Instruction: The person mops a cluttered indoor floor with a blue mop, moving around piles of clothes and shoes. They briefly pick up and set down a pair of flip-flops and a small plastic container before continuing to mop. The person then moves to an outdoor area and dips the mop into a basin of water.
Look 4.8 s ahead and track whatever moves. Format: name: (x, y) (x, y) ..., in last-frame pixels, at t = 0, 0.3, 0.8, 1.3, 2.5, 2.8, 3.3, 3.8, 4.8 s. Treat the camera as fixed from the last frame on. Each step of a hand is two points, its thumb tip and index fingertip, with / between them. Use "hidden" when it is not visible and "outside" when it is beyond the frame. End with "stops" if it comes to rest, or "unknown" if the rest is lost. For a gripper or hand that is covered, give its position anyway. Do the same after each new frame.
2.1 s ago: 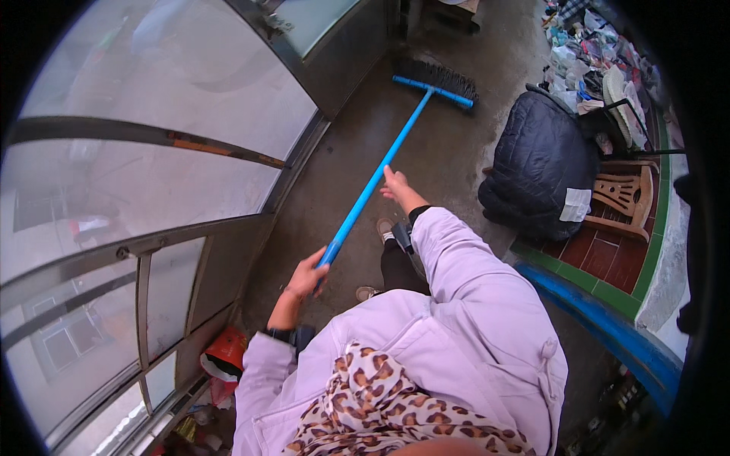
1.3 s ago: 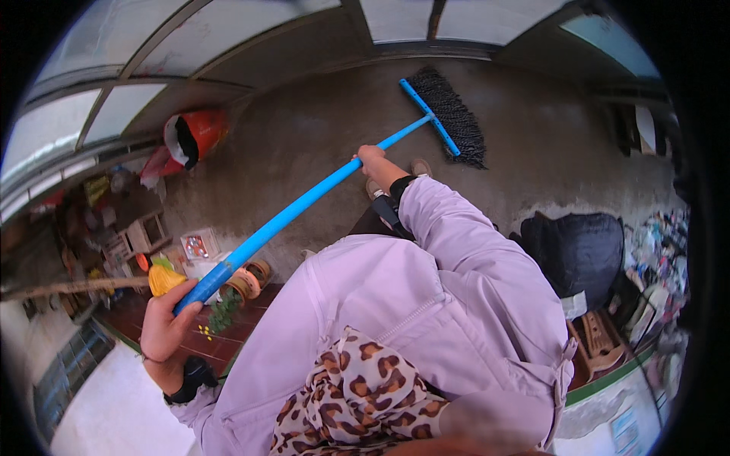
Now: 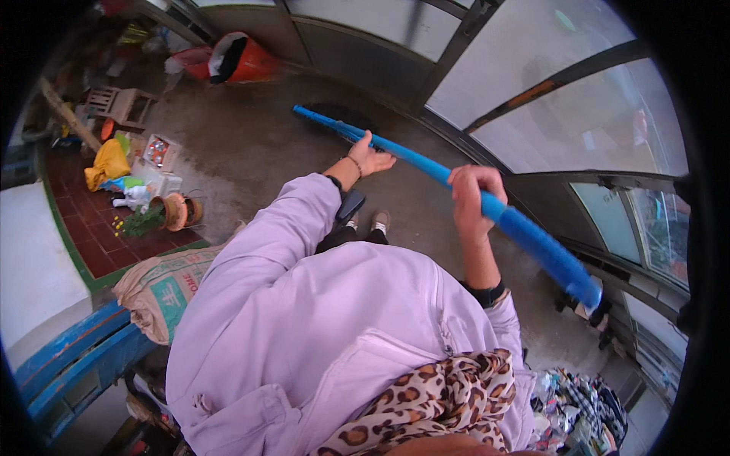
blue mop: (390, 147) (412, 161) (417, 164) (463, 209) (532, 301) (528, 279) (495, 248) (403, 162) (366, 152)
left hand: (367, 131)/(378, 151) (403, 143)/(403, 146) (394, 141)/(396, 145) (435, 181)/(432, 187) (520, 297)/(517, 296) (512, 275)/(508, 272) (483, 237)/(477, 237) (398, 159)/(393, 159) (357, 148)/(356, 155)
right hand: (467, 171)/(469, 173) (522, 239)/(526, 240) (519, 238)/(519, 237) (527, 269)/(525, 269) (512, 403)/(511, 400) (530, 384)/(527, 384) (528, 377)/(524, 376) (485, 283)/(481, 284) (459, 246)/(457, 249)

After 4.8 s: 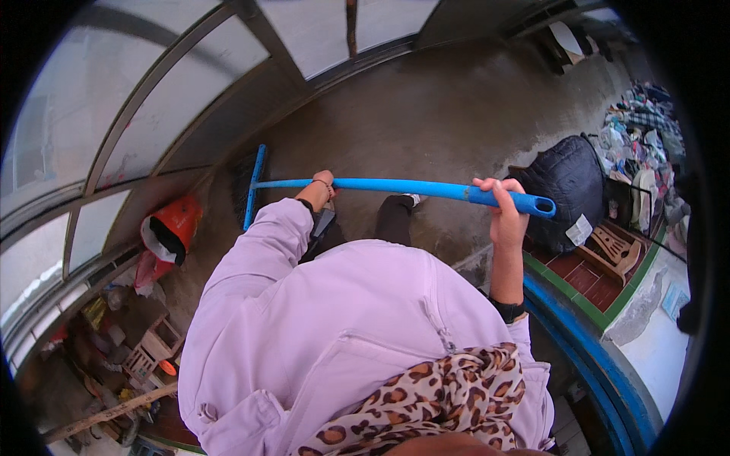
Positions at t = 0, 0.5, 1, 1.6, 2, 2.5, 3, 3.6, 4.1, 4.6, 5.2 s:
blue mop: (340, 184) (495, 144) (555, 100) (575, 77) (566, 81) (541, 84) (526, 75) (468, 33) (492, 49) (466, 96) (422, 135)
left hand: (322, 175)/(328, 179) (457, 133)/(458, 139) (521, 97)/(521, 103) (560, 82)/(555, 84) (547, 83)/(545, 87) (503, 84)/(502, 90) (482, 75)/(479, 79) (440, 41)/(431, 37) (449, 49)/(447, 51) (439, 76)/(436, 77) (449, 83)/(447, 84)
right hand: (496, 185)/(497, 189) (612, 216)/(610, 218) (632, 180)/(630, 180) (633, 148)/(632, 146) (637, 151)/(633, 151) (634, 144)/(632, 143) (644, 100)/(638, 97) unknown

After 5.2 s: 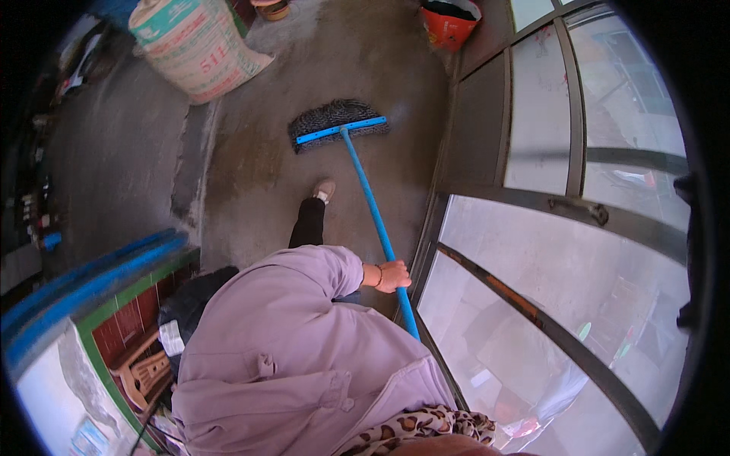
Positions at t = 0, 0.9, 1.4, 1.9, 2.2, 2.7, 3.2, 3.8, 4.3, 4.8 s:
blue mop: (379, 225) (362, 57) (379, 146) (370, 51) (354, 6) (369, 57) (359, 174) (396, 50) outside outside
left hand: (397, 286)/(399, 283) (361, 114)/(356, 119) (403, 215)/(401, 215) (389, 97)/(386, 100) (349, 68)/(350, 77) (358, 95)/(357, 107) (366, 235)/(360, 232) (411, 107)/(408, 111) (341, 54)/(342, 63) (326, 32)/(327, 37)
right hand: (424, 382)/(430, 363) (408, 140)/(412, 130) (406, 297)/(414, 280) (382, 118)/(391, 107) (361, 47)/(371, 43) (392, 147)/(402, 139) (344, 318)/(360, 305) (403, 131)/(411, 128) (390, 24)/(398, 28) outside

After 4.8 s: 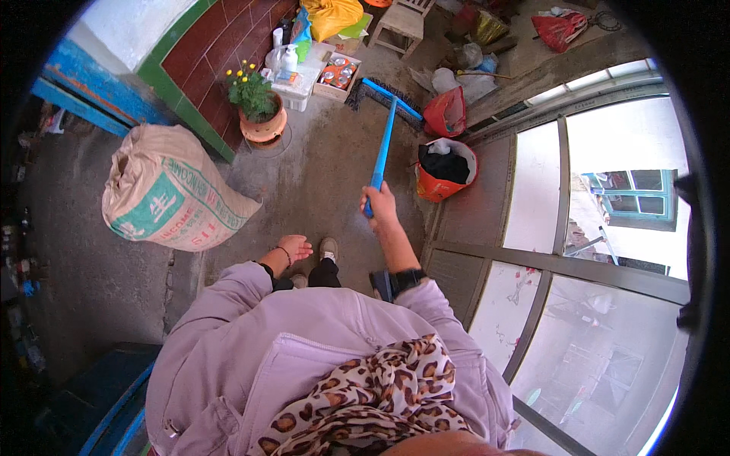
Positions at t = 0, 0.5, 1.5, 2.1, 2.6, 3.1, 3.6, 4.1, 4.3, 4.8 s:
blue mop: (386, 141) (396, 107) (376, 152) (344, 277) (331, 378) (334, 364) (328, 307) (311, 320) (308, 345) (326, 401)
left hand: (305, 237)/(306, 238) (325, 220)/(326, 221) (267, 269)/(269, 267) (275, 321)/(277, 319) (324, 382)/(328, 371) (333, 396)/(339, 393) (329, 339)/(334, 336) (315, 347)/(319, 344) (312, 371)/(315, 367) (341, 406)/(342, 406)
right hand: (365, 192)/(370, 186) (382, 151)/(386, 146) (359, 204)/(363, 202) (336, 346)/(341, 332) (337, 455)/(345, 443) outside/(346, 450) (337, 419)/(344, 402) (319, 422)/(328, 407) (313, 436)/(323, 425) outside

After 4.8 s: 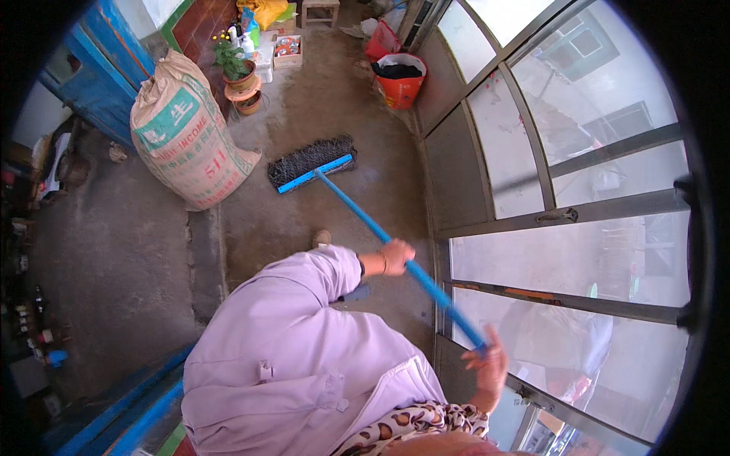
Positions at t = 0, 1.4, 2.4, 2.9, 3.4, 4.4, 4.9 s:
blue mop: (379, 233) (258, 41) (282, 42) (277, 58) (338, 90) (426, 324) (429, 305)
left hand: (403, 263)/(404, 259) (242, 25)/(246, 34) (263, 32)/(268, 39) (258, 45)/(261, 52) (375, 101)/(368, 100) (432, 323)/(428, 317) (429, 314)/(425, 307)
right hand: (492, 350)/(490, 329) (431, 101)/(426, 100) (407, 75)/(402, 75) (387, 103)/(382, 100) (413, 50)/(425, 25) (509, 397)/(513, 392) (507, 380)/(530, 346)

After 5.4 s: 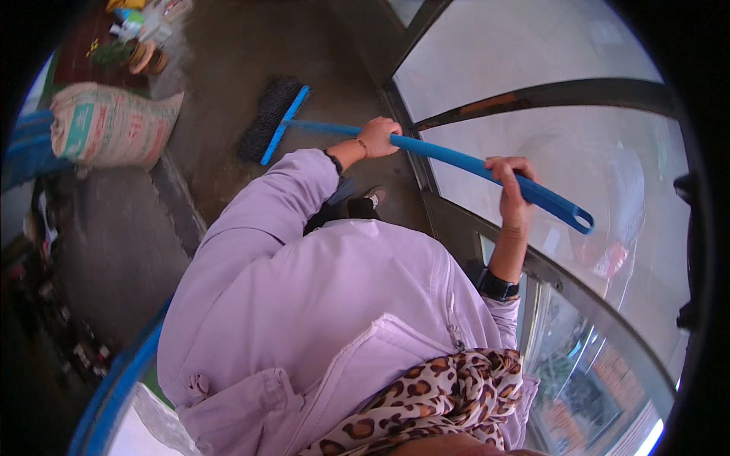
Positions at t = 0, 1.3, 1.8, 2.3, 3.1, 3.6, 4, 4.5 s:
blue mop: (394, 139) (320, 5) (565, 119) (558, 85) (538, 30) (557, 35) (563, 34) (590, 60)
mesh door curtain panel: (570, 171) (565, 195) (552, 232) (532, 275) (509, 284) (471, 279) hidden hidden
left hand: (398, 144)/(396, 137) outside (620, 77)/(586, 67) (601, 67)/(590, 71) (559, 26)/(549, 24) (572, 31)/(564, 30) (574, 23)/(569, 23) (599, 54)/(595, 53)
right hand: (503, 165)/(501, 168) (532, 109)/(534, 104) (571, 152)/(577, 155) (573, 194)/(573, 199) (535, 228)/(536, 231) (478, 228)/(475, 235) (474, 174)/(472, 179) (542, 134)/(542, 136)

